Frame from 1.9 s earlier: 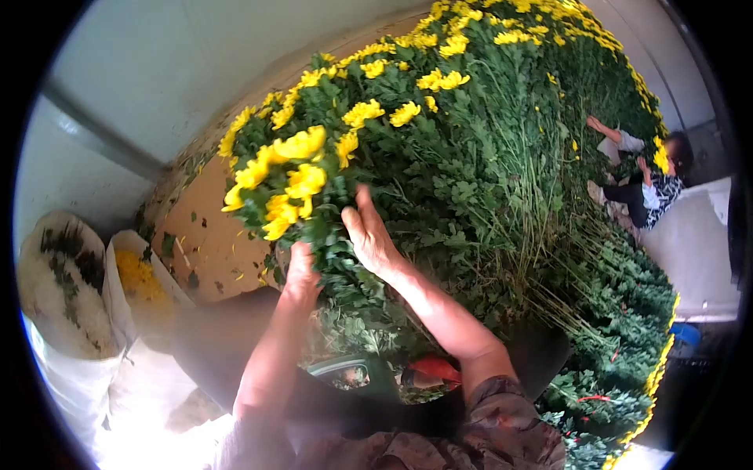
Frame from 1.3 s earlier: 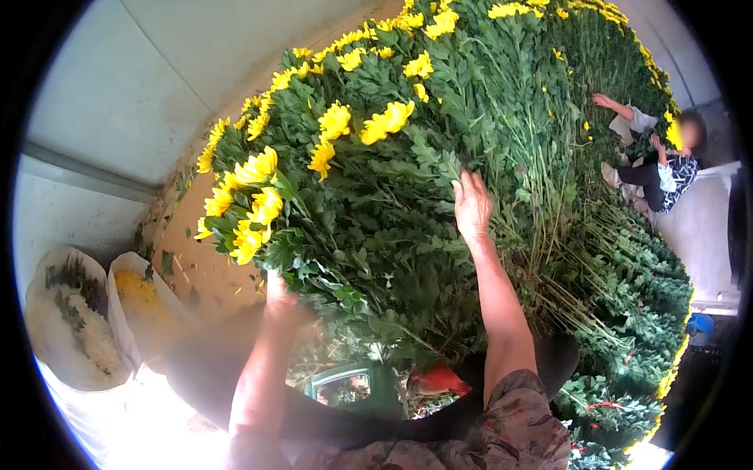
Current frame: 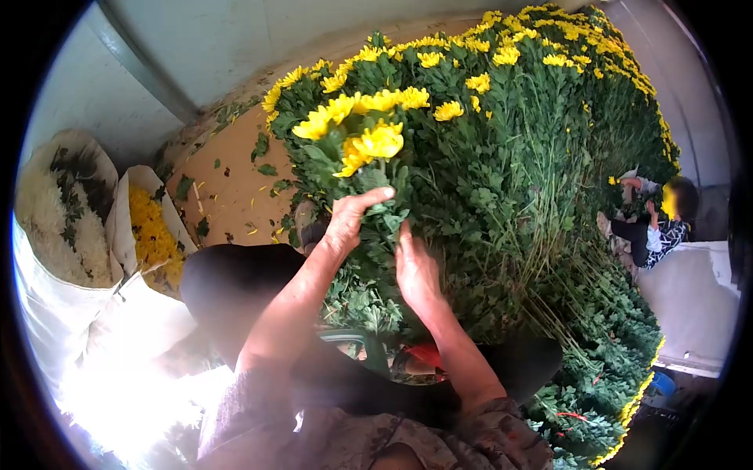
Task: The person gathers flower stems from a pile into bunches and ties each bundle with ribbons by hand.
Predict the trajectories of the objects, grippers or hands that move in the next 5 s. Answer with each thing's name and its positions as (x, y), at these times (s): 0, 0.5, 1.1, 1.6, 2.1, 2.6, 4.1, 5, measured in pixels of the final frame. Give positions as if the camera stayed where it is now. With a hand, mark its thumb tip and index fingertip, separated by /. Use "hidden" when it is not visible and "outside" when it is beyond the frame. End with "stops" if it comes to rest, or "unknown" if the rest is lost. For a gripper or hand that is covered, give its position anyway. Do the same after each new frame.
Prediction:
bunch of yellow chrysanthemums: (374, 194) (357, 206) (351, 211) (357, 203) (366, 187) (327, 215) (655, 427) hidden
left hand: (385, 191)/(387, 191) (345, 182)/(351, 183) (339, 183)/(346, 185) (353, 181)/(360, 182) (345, 187)/(354, 178) (312, 193)/(319, 188) (604, 455)/(623, 403) outside
right hand: (397, 251)/(406, 219) (481, 180)/(493, 170) (457, 177)/(482, 154) (500, 183)/(518, 151) (397, 231)/(413, 189) (405, 209)/(416, 188) unknown

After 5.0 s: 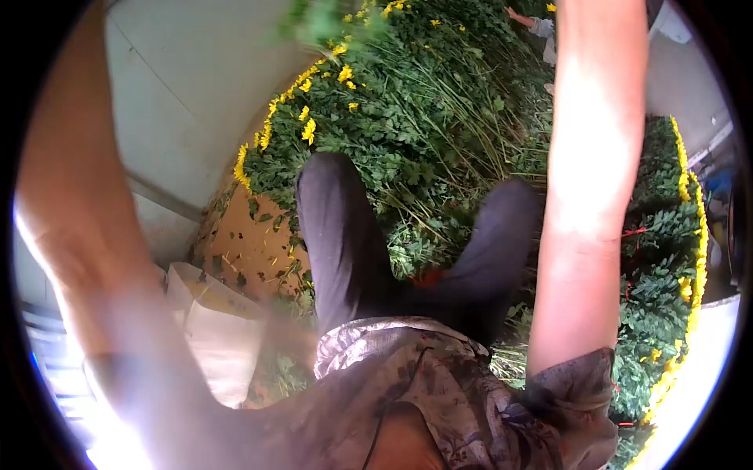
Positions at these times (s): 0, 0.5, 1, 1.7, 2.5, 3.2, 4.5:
bunch of yellow chrysanthemums: (335, 21) (395, 203) (396, 196) (398, 203) (386, 204) (414, 197) (342, 139)
left hand: (333, 151)/(337, 122) (396, 211)/(376, 188) (373, 149)/(378, 146) (364, 209)/(375, 149) (377, 248)/(354, 161) (371, 239)/(365, 192) (319, 172)/(319, 150)
right hand: outside (367, 235)/(353, 233) (408, 236)/(399, 162) (406, 226)/(404, 164) (410, 214)/(399, 164) (414, 201)/(407, 161) (494, 250)/(494, 251)

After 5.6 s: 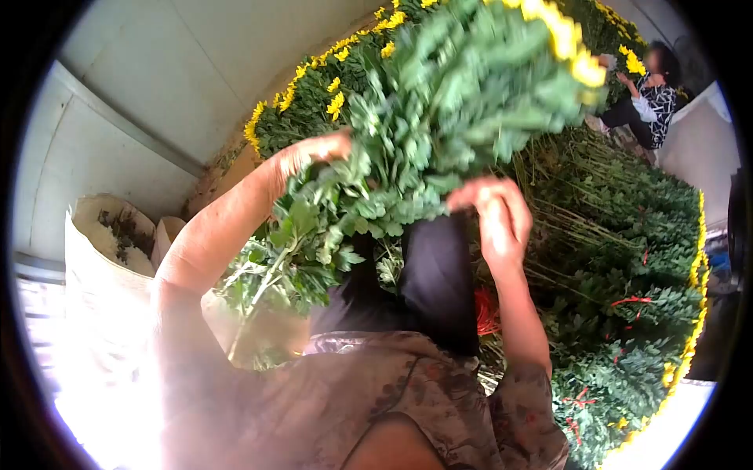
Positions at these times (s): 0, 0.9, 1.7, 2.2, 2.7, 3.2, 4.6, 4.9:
bunch of yellow chrysanthemums: (406, 159) (383, 226) (376, 230) (384, 221) stops
red ribbon: hidden (387, 173) (402, 188) (384, 191) (396, 198) (395, 188) (384, 203) (393, 209)
left hand: (345, 173)/(365, 160) (402, 200)/(395, 205) (407, 213)/(400, 201) (390, 171)/(398, 189) (387, 197)/(391, 188) (386, 183)/(375, 182) (393, 214)/(395, 207) (387, 205)/(390, 204)
right hand: (489, 199)/(478, 202) (384, 155)/(385, 163) (407, 166)/(397, 178) (392, 187)/(390, 181) (402, 196)/(400, 189) (403, 181)/(395, 175) (389, 196)/(390, 194) (404, 199)/(407, 200)

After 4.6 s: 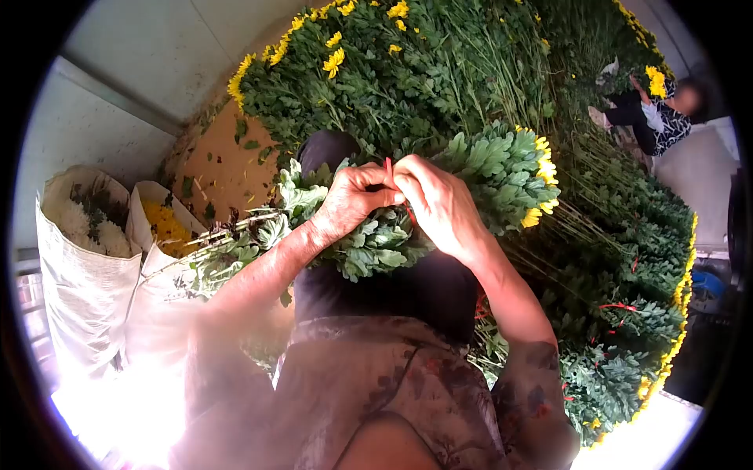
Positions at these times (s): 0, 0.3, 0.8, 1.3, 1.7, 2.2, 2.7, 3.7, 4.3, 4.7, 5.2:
bunch of yellow chrysanthemums: (394, 209) (396, 205) (394, 219) (398, 216) (401, 218) (381, 219) (275, 253) (385, 214) (399, 224) (590, 263) (676, 388)
red ribbon: (394, 188) (405, 196) (394, 208) (403, 187) (405, 189) (402, 204) hidden hidden hidden (534, 225) (679, 356)
left hand: (402, 200)/(404, 192) (398, 190)/(401, 188) (392, 197)/(398, 191) (396, 183)/(396, 171) (403, 183)/(393, 176) (379, 239)/(381, 234) (346, 259)/(351, 225) (229, 238)/(195, 221) (145, 229)/(144, 224) (313, 213)/(319, 130) (500, 173)/(534, 140)
right hand: (404, 183)/(404, 179) (420, 187)/(422, 187) (404, 203)/(410, 191) (416, 184)/(414, 175) (415, 187)/(413, 175) (428, 183)/(435, 177) (425, 226)/(397, 188) (505, 220)/(499, 191) (507, 246)/(499, 232) (550, 232)/(553, 209) (682, 365)/(696, 348)

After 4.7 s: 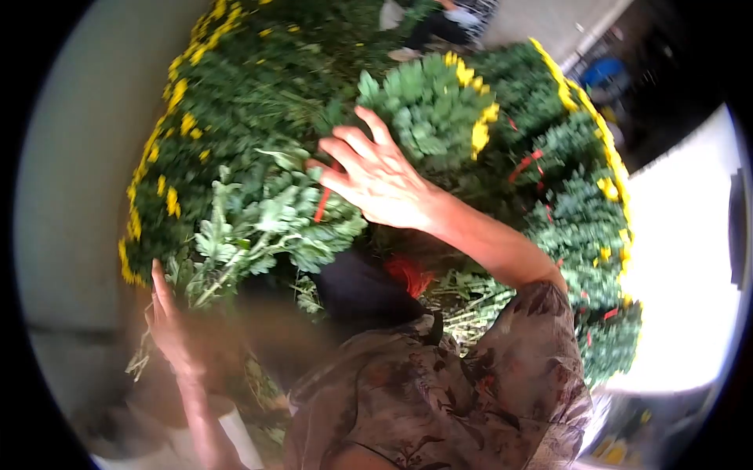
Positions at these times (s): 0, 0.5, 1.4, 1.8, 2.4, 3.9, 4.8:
bunch of yellow chrysanthemums: (335, 182) (594, 153) (571, 324) (484, 291) hidden hidden hidden
red ribbon: (326, 194) (583, 132) (571, 289) hidden hidden hidden hidden
bunch of yellow chrysanthemums: hidden hidden hidden (222, 254) (196, 250) (147, 258) (174, 236)
left hand: (210, 314)/(164, 262) (300, 181)/(297, 139) (253, 244)/(237, 225) (211, 233)/(203, 220) (181, 252)/(173, 271) (140, 247)/(145, 250) (158, 222)/(157, 221)
right hand: (345, 185)/(326, 171) (597, 134)/(591, 107) (576, 315)/(578, 297) (354, 219)/(348, 207) (235, 280)/(234, 269) (231, 143)/(241, 124) (221, 250)/(225, 244)

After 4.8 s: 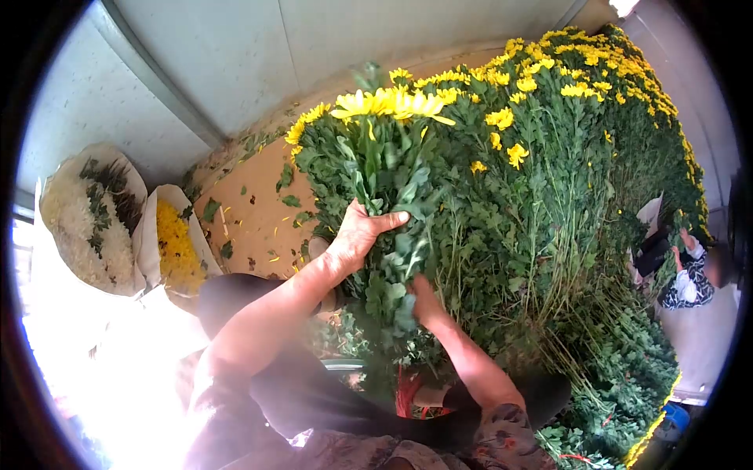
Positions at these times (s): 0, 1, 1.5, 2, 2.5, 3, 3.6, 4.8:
bunch of yellow chrysanthemums: (388, 217) (365, 225) (345, 199) (365, 196) (362, 212) (338, 211) (351, 209) (324, 202)
left hand: (405, 214)/(400, 201) (373, 205)/(370, 193) (347, 178)/(347, 173) (369, 178)/(371, 173) (373, 208)/(370, 197) (340, 203)/(327, 187) (358, 204)/(343, 181) (328, 192)/(317, 179)
right hand: (404, 278)/(407, 267) (489, 255)/(477, 244) (468, 206)/(488, 194) (430, 231)/(431, 224) (386, 236)/(376, 249) (448, 242)/(455, 220) (452, 250)/(467, 235) (450, 219)/(456, 213)

